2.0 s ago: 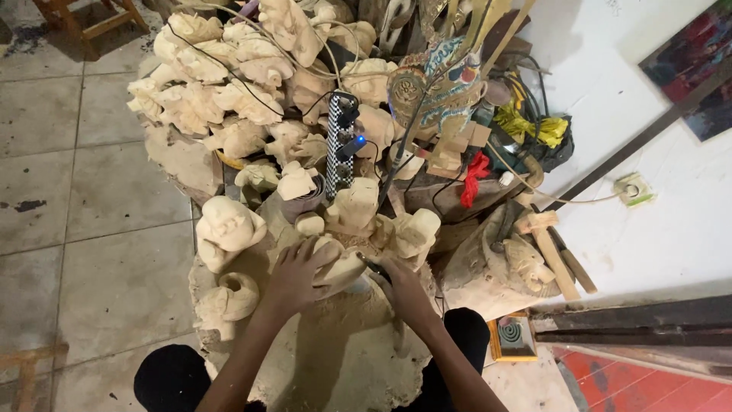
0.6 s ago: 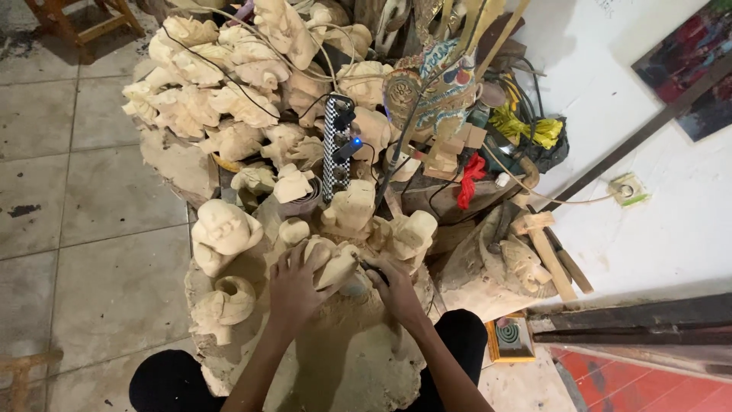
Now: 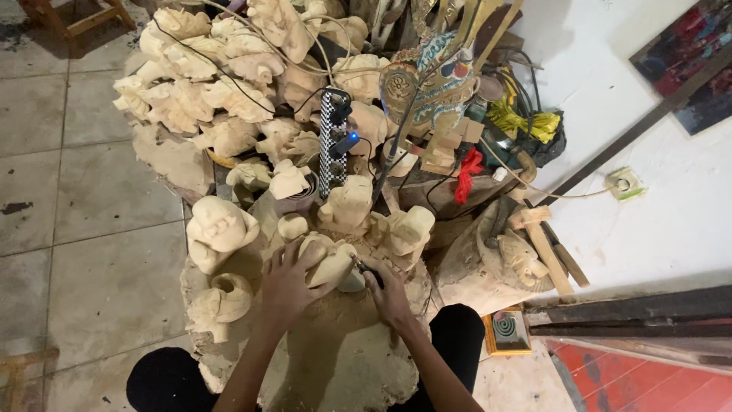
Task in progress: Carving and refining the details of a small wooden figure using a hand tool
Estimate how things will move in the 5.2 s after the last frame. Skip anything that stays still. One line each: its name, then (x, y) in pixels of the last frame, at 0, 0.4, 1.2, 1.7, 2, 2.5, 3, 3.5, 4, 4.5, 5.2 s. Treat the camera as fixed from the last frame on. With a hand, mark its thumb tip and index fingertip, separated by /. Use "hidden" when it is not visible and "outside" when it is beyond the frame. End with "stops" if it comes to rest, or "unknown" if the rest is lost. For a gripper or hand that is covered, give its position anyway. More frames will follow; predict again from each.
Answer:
pale carved wooden figure with flat base: (324, 263) (322, 264) (327, 264) (316, 244) (320, 239) (318, 241) (320, 239) (323, 240) (321, 240) (327, 246) (333, 244)
black rotary carving tool: (369, 271) (370, 273) (381, 248) (368, 236) (372, 233) (379, 229) (386, 242) (384, 254) (379, 259) (370, 248) (371, 252)
left hand: (324, 287)/(314, 244) (328, 291)/(311, 245) (298, 260)/(297, 252) (323, 258)/(276, 206) (335, 274)/(295, 212) (326, 274)/(298, 214) (328, 268)/(297, 209) (333, 272)/(298, 212) (333, 274)/(299, 212) (340, 283)/(305, 225) (348, 280)/(307, 220)
right hand: (365, 270)/(360, 259) (365, 274)/(361, 259) (367, 250)/(369, 237) (358, 236)/(362, 213) (362, 233)/(368, 204) (368, 232)/(368, 218) (371, 245)/(369, 238) (371, 257)/(369, 248) (364, 262)/(363, 257) (359, 252)/(353, 245) (360, 255)/(359, 237)

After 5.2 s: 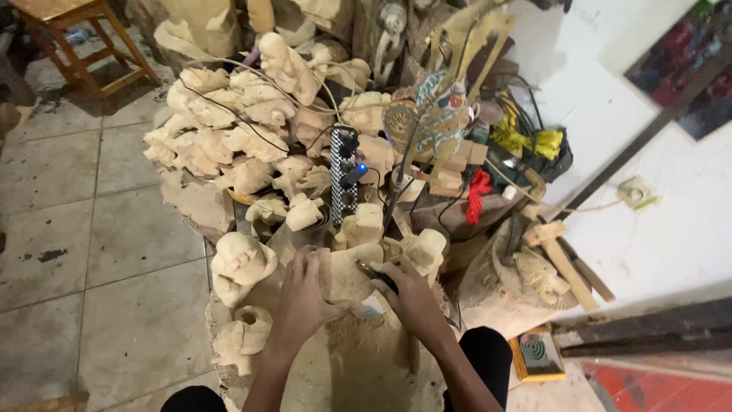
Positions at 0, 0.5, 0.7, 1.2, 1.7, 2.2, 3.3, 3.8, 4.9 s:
black rotary carving tool: (382, 278) (382, 265) (379, 267) (371, 268) (373, 267) (373, 271) (367, 252) (361, 247) (363, 253)
left hand: (361, 306)/(321, 250) (354, 309)/(323, 247) (356, 309)/(315, 249) (361, 304)/(316, 247) (359, 301)/(311, 244) (358, 297)/(314, 241) (360, 295)/(326, 232) (358, 285)/(320, 225) (361, 281)/(318, 224)
right hand: (372, 281)/(370, 265) (373, 272)/(374, 259) (369, 266)/(371, 263) (365, 271)/(361, 260) (372, 268)/(364, 259) (368, 274)/(364, 258) (354, 259)/(357, 249) (347, 249)/(352, 243) (344, 266)/(343, 257)

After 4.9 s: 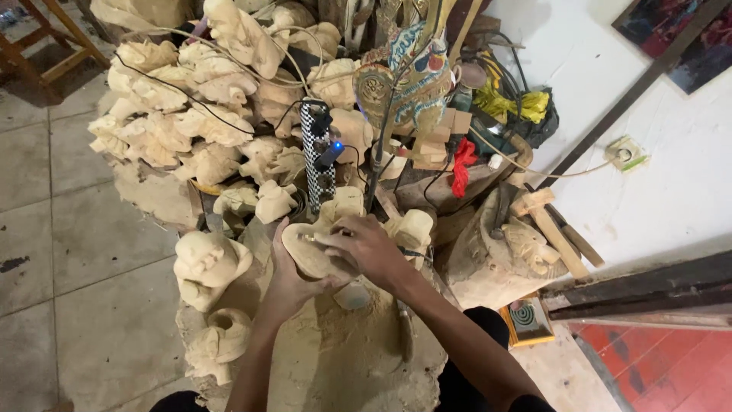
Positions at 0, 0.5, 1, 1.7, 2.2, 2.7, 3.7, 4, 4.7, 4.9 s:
pale carved wooden figure with flat base: (318, 253) (321, 252) (321, 250) (323, 250) (328, 249) (326, 250) (304, 254) (297, 249) (301, 240) (300, 240)
black rotary carving tool: (343, 244) (347, 244) (346, 238) (346, 237) (350, 229) (345, 238) (341, 251) (347, 232) (355, 235) (352, 237)
left hand: (342, 277)/(289, 215) (342, 276)/(290, 213) (332, 274)/(291, 209) (331, 279)/(297, 206) (310, 280)/(281, 204) (300, 261)/(291, 228) (336, 273)/(270, 217) (325, 277)/(266, 211) (323, 267)/(268, 216) (317, 269)/(269, 220)
right hand: (322, 260)/(321, 250) (330, 263)/(314, 248) (329, 256)/(315, 250) (337, 253)/(314, 250) (342, 224)/(334, 214) (336, 232)/(330, 221) (328, 247)/(321, 235) (339, 224)/(332, 216) (348, 237)/(342, 224) (349, 242)/(339, 226)

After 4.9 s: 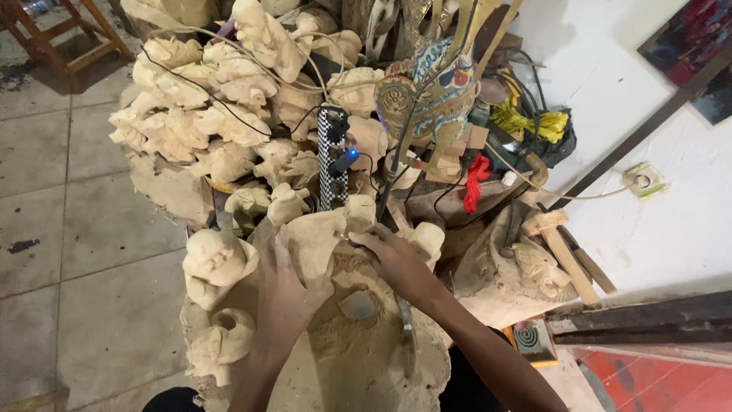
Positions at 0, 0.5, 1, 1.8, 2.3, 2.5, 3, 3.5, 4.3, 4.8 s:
black rotary carving tool: (364, 248) (358, 265) (355, 265) (357, 240) (356, 237) (354, 240) (351, 248) (343, 252) stops
left hand: (326, 278)/(282, 225) (327, 271)/(292, 230) (324, 280)/(273, 239) (337, 279)/(277, 237) (337, 276)/(282, 235) (338, 277)/(283, 234) (345, 277)/(278, 234) (359, 272)/(332, 244) (344, 275)/(272, 233) (347, 282)/(273, 234)
right hand: (360, 254)/(351, 237) (350, 273)/(339, 257) (348, 271)/(338, 254) (339, 242)/(338, 223) (341, 234)/(336, 219) (337, 233)/(333, 221) (329, 241)/(325, 230) (325, 251)/(318, 241) (338, 248)/(340, 244) (334, 260)/(327, 243)

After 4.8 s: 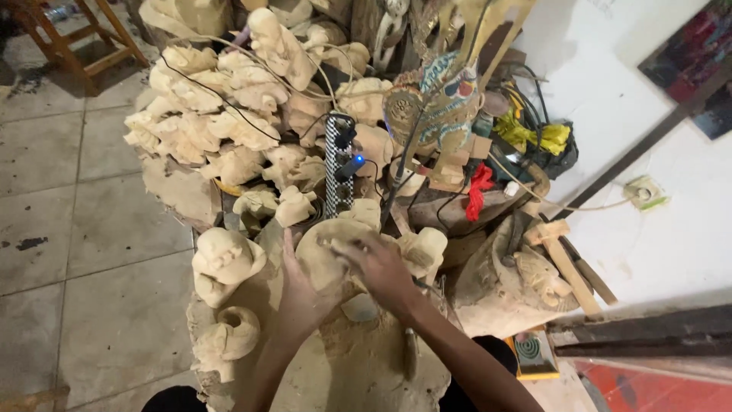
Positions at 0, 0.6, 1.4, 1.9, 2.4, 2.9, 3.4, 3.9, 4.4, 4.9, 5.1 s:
black rotary carving tool: (352, 255) (354, 251) (351, 254) (348, 252) (351, 250) (351, 250) (367, 239) (358, 240) (366, 236) (385, 252) (380, 244)
right hand: (341, 259)/(334, 243) (338, 254)/(332, 237) (333, 263)/(327, 244) (332, 258)/(320, 246) (340, 263)/(325, 243) (335, 248)/(327, 247) (352, 244)/(348, 237) (347, 229)/(339, 233) (356, 237)/(353, 224) (373, 233)/(363, 226) (374, 233)/(361, 226)

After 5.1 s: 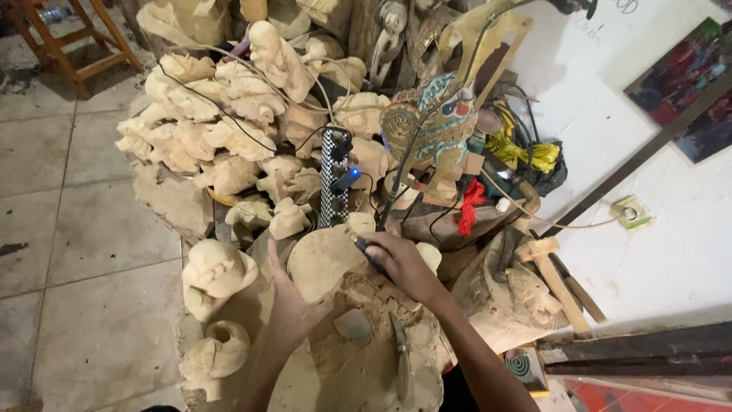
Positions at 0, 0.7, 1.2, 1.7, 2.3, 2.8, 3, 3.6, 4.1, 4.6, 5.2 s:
black rotary carving tool: (375, 259) (368, 254) (361, 268) (358, 270) (365, 258) (362, 260) (367, 255) (365, 272) (358, 277) (352, 276) (340, 282)
left hand: (337, 290)/(270, 240) (337, 292)/(273, 242) (340, 293)/(275, 242) (351, 295)/(275, 244) (334, 296)/(270, 248) (350, 295)/(276, 250) (349, 293)/(271, 247) (338, 290)/(268, 244) (340, 291)/(269, 242) (343, 293)/(272, 243) (331, 291)/(285, 250)
right hand: (370, 248)/(356, 240) (370, 273)/(356, 234) (353, 271)/(350, 247) (353, 276)/(354, 256) (357, 259)/(357, 241) (352, 257)/(344, 237) (360, 255)/(361, 251) (354, 276)/(353, 264) (348, 278)/(352, 269) (347, 279)/(343, 265) (329, 283)/(322, 269)

